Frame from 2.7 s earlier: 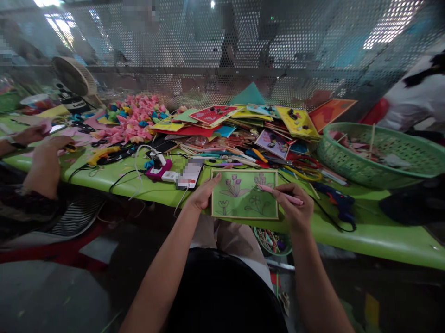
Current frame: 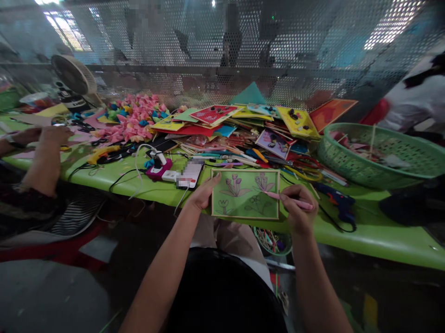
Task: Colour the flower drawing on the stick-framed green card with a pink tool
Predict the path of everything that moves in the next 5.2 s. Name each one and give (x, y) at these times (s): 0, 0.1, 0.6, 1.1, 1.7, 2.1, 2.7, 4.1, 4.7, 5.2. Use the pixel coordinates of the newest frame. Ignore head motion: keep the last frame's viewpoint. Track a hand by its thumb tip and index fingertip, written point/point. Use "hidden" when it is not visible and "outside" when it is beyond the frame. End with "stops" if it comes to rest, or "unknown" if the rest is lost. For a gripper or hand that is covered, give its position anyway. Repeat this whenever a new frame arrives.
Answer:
pink colouring pen: (288, 200) (288, 200) (284, 198) (278, 198) (278, 198) (277, 198) (286, 199) (276, 197) stops
right hand: (281, 195)/(283, 197) (280, 194)/(283, 198) (275, 193)/(277, 196) (269, 194)/(271, 195) (270, 194)/(272, 197) (269, 194)/(272, 196) (278, 194)/(280, 199) (268, 194)/(270, 196) stops

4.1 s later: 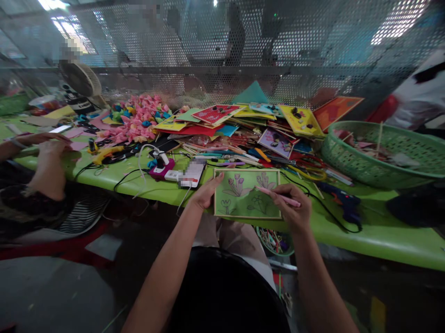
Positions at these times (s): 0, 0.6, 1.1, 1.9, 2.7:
pink colouring pen: (278, 196) (279, 197) (281, 197) (287, 199) (285, 198)
right hand: (271, 193)/(272, 195) (271, 193)/(273, 195) (273, 194)/(275, 196) (279, 193)/(282, 198) (279, 192)/(281, 197)

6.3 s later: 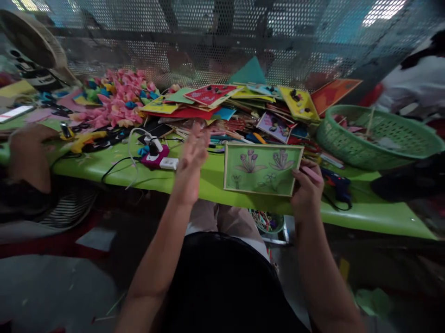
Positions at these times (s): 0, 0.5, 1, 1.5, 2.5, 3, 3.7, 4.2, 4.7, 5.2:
stick-framed green card with flower drawing: (261, 169) (258, 172) (252, 169) stops
pink colouring pen: (311, 173) (309, 174) (301, 179) (288, 178) (290, 177) (288, 178) (286, 177) (287, 177) (291, 177) (284, 176)
left hand: (209, 152)/(206, 139) (235, 157)/(236, 158) (230, 158)/(233, 158) stops
right hand: (293, 171)/(302, 165) (291, 170)/(299, 164) (300, 176)/(299, 171) (284, 176)/(282, 173) (286, 174)/(284, 174) (284, 175)/(282, 174) (283, 174)/(281, 173) (282, 174)/(281, 173) (286, 173)/(283, 173) (281, 174)/(278, 172)

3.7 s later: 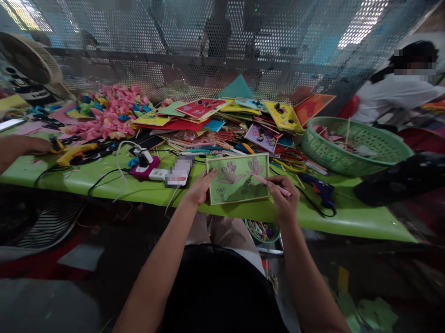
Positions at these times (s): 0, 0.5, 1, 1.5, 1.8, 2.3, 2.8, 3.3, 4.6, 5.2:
pink colouring pen: (272, 185) (272, 185) (276, 185) (269, 184) (268, 184) (272, 185) (283, 187) (278, 172) (275, 178) (275, 177)
right hand: (268, 183)/(267, 182) (268, 183)/(267, 182) (271, 182)/(269, 182) (266, 182)/(264, 181) (265, 182)/(263, 181) (268, 182)/(266, 182) (281, 183)/(278, 183) (276, 170)/(274, 169) (272, 175)/(270, 175) (272, 175)/(270, 175)

